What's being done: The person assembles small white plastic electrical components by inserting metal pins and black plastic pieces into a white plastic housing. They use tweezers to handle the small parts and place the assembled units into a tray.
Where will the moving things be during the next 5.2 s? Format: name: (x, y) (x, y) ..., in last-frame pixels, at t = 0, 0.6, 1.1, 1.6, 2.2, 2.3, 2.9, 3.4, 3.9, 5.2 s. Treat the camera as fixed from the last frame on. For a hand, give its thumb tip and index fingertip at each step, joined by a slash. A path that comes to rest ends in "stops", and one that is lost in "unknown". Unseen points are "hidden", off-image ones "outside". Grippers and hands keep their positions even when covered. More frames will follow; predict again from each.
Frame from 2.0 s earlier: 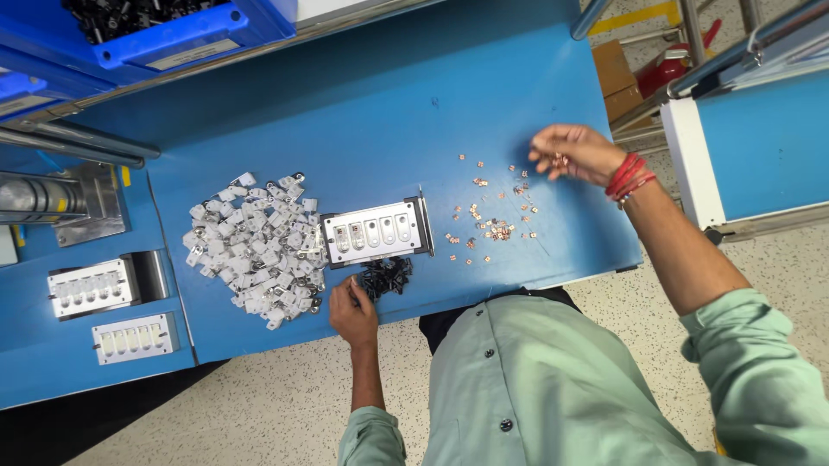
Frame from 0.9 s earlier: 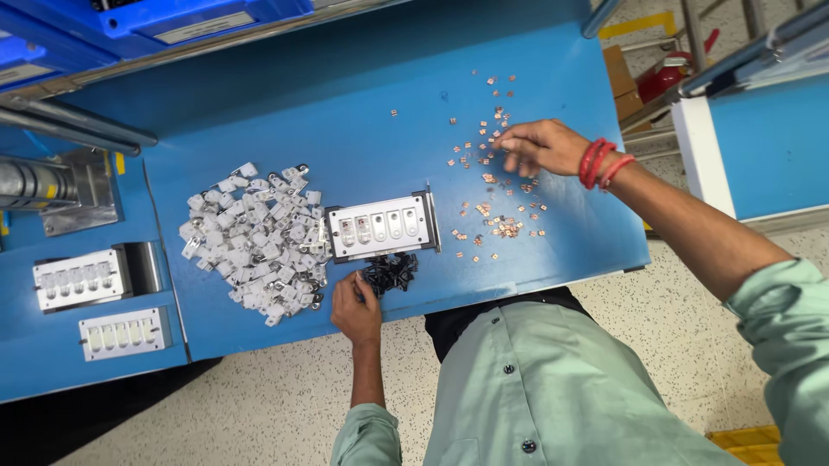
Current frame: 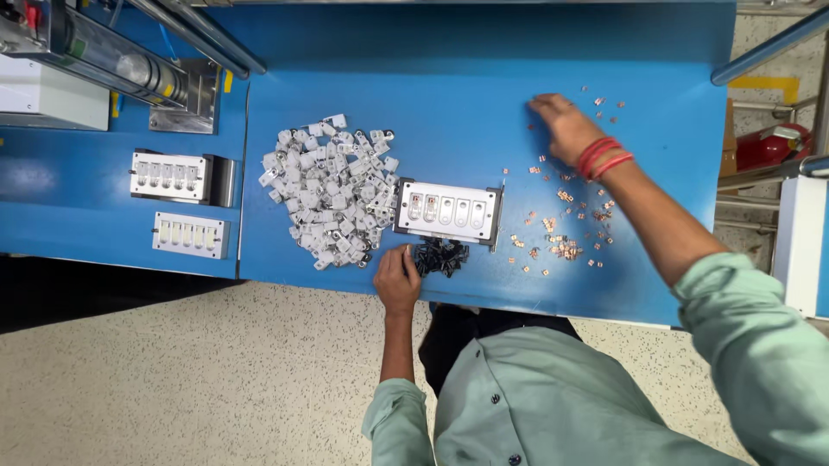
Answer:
black tweezers: hidden hidden (503, 227) (525, 275) (523, 162) (519, 161) (468, 271) (446, 274) (460, 272) (467, 262)
white plastic housing: hidden hidden hidden hidden hidden hidden hidden hidden (368, 210) (449, 257)
left hand: (405, 247)/(406, 244) (400, 267)/(405, 264) (394, 269)/(398, 264) (435, 267)/(435, 253) (467, 267)/(466, 255) (464, 266)/(462, 254) (447, 270)/(452, 266) (428, 271)/(439, 260) (378, 222)/(375, 203) (461, 270)/(469, 248)
right hand: (558, 138)/(528, 104) (543, 184)/(522, 168) (497, 238)/(508, 203) (525, 281)/(529, 270) (519, 171)/(519, 158) (511, 166)/(514, 158) (462, 274)/(463, 260) (434, 276)/(439, 260) (443, 278)/(445, 266) (474, 287)/(474, 277)

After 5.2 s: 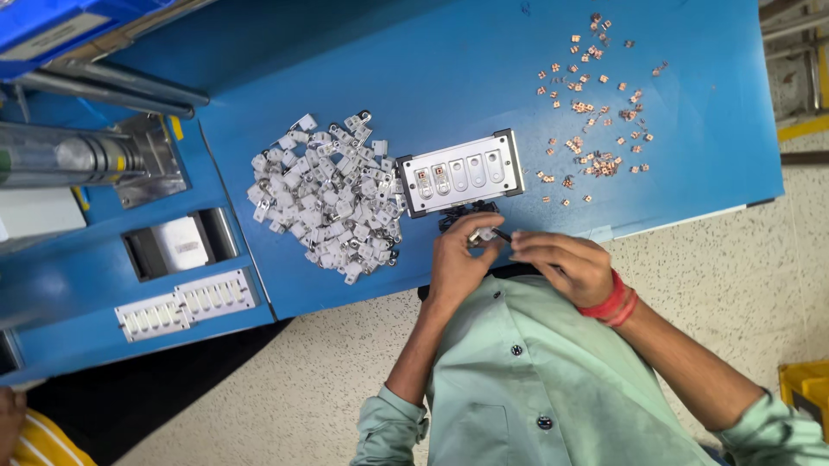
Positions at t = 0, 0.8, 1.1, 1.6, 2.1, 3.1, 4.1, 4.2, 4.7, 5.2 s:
black tweezers: (505, 237) (587, 215) (553, 173) (553, 177) (556, 221) (550, 225) (485, 256) (478, 256) (468, 257) (467, 257)
white plastic housing: (482, 236) (459, 174) stops
left hand: (497, 243)/(499, 218) (452, 217)/(432, 198) (483, 178)/(460, 157) (452, 200)/(437, 184) (475, 205)/(449, 171) (483, 246)/(485, 236) (451, 239)/(455, 232) (449, 239)/(453, 233) (449, 237)/(455, 233) (374, 261)/(358, 261)
right hand: (521, 261)/(520, 252) (578, 208)/(574, 198) (541, 180)/(544, 164) (536, 180)/(542, 175) (537, 219)/(545, 215) (532, 227)/(535, 217) (475, 255)/(476, 241) (470, 253)/(471, 241) (462, 255)/(456, 242) (466, 262)/(453, 257)

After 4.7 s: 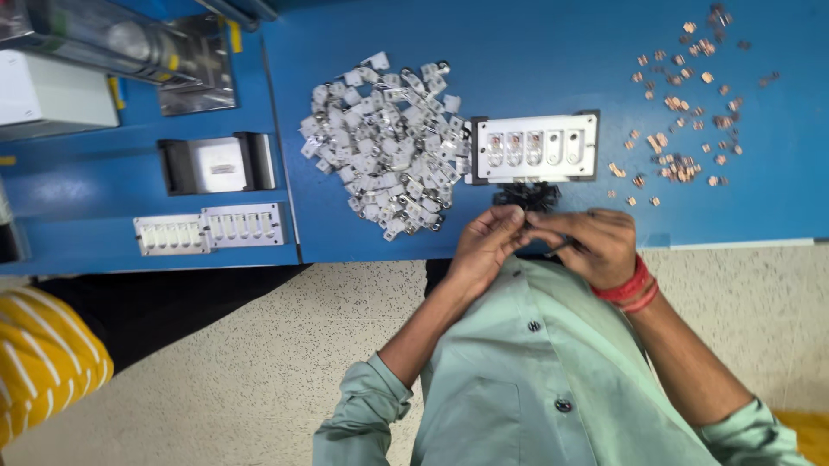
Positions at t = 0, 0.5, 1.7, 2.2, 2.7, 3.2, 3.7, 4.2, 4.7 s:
black tweezers: (547, 238) (537, 240) (523, 237) (587, 239) (593, 238) (622, 246) (696, 254) (631, 213) (563, 240)
white plastic housing: hidden (409, 228) (507, 234) (529, 241) (552, 236) (547, 160) (539, 159) stops
left hand: (514, 218)/(520, 215) (431, 227)/(413, 225) (499, 217)/(514, 215) (544, 244)/(551, 223) (571, 245)/(582, 219) (574, 172)/(568, 146) (541, 215)/(542, 202) (542, 224)/(535, 213) (509, 239)/(524, 227)
right hand: (539, 235)/(539, 220) (533, 245)/(521, 237) (515, 242)/(516, 229) (575, 246)/(573, 232) (611, 262)/(606, 248) (633, 269)/(642, 255) (676, 252)/(669, 238) (616, 216)/(626, 204) (544, 245)/(541, 226)

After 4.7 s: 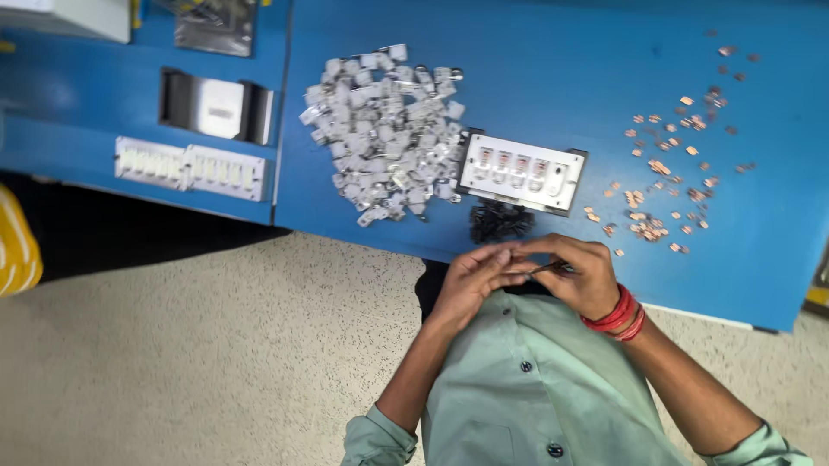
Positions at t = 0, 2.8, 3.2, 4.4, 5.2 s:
metal five-slot tray: (521, 172) hidden hidden (512, 165) (481, 176)
black tweezers: (551, 267) hidden hidden (574, 172) hidden
left hand: (499, 255)/(516, 247) (381, 261)/(381, 252) (432, 257)/(435, 247) (499, 223)/(502, 209) (355, 226)/(346, 206)

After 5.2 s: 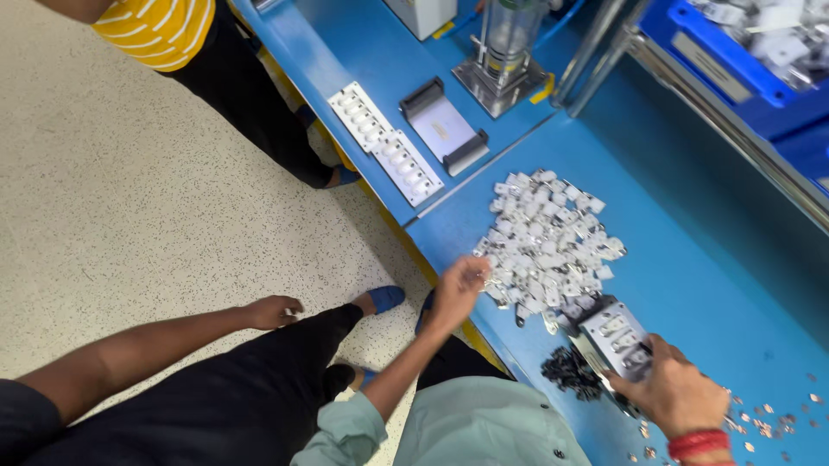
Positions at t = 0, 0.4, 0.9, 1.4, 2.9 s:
metal five-slot tray: (618, 340) (462, 167) (437, 118) (445, 127) (445, 127)
metal five-slot tray: (407, 168) (407, 168) (412, 176) (506, 222) (635, 397)
left hand: (478, 282)/(485, 262) (410, 197)/(431, 178) (428, 200)/(444, 183) (485, 262)/(523, 196) (553, 399)/(557, 376)
right hand: (604, 375)/(650, 332) (453, 207)/(493, 175) (428, 147)/(465, 105) (592, 420)/(606, 421) outside/(671, 463)

